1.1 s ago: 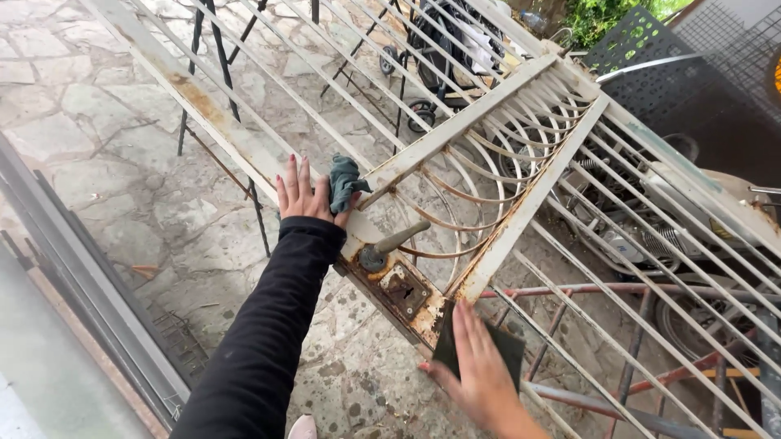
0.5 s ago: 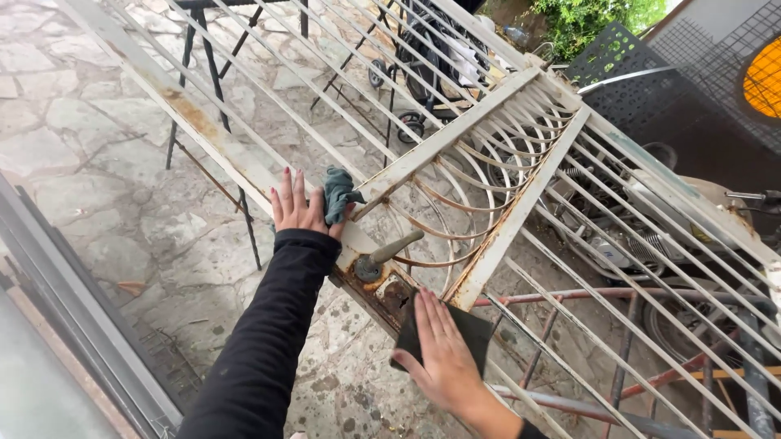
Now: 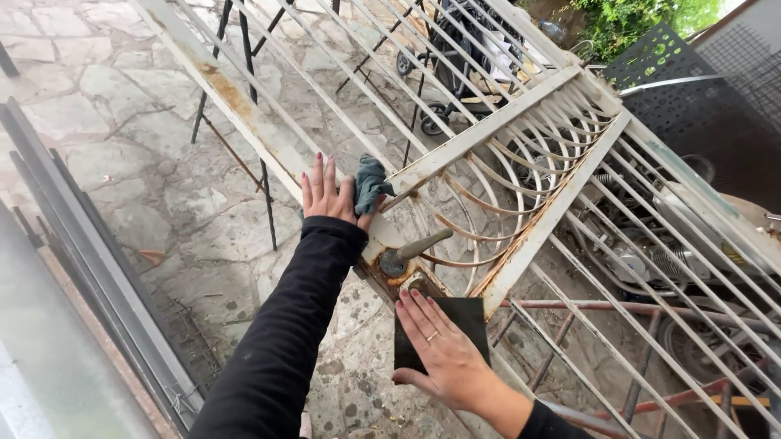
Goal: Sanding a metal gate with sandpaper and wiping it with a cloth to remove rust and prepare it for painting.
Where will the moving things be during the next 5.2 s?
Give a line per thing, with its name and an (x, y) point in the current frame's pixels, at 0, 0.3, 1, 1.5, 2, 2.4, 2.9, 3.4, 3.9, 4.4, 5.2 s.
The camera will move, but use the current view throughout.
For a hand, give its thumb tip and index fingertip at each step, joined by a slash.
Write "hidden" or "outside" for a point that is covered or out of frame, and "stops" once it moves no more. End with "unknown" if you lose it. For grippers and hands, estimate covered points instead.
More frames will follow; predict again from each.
dark sandpaper sheet: (442, 337) (439, 337) (449, 342) (471, 365) (472, 325) (460, 301) (463, 303) (465, 313) (469, 335) (488, 383) (474, 340)
left hand: (383, 201)/(352, 183) (381, 203)/(353, 183) (383, 200)/(351, 181) (383, 201)/(351, 180) (383, 201)/(352, 180) (381, 201)/(351, 179) (383, 199)/(352, 181) (382, 201)/(353, 182) (382, 201)/(352, 180) (379, 203)/(351, 180) (376, 200)/(352, 158)
right hand: (390, 381)/(400, 308) (387, 380)/(405, 303) (394, 365)/(405, 296) (408, 363)/(435, 302) (415, 327)/(437, 271) (416, 321)/(420, 260) (417, 322)/(424, 259) (410, 327)/(425, 262) (412, 346)/(441, 284) (412, 373)/(468, 311) (418, 325)/(467, 283)

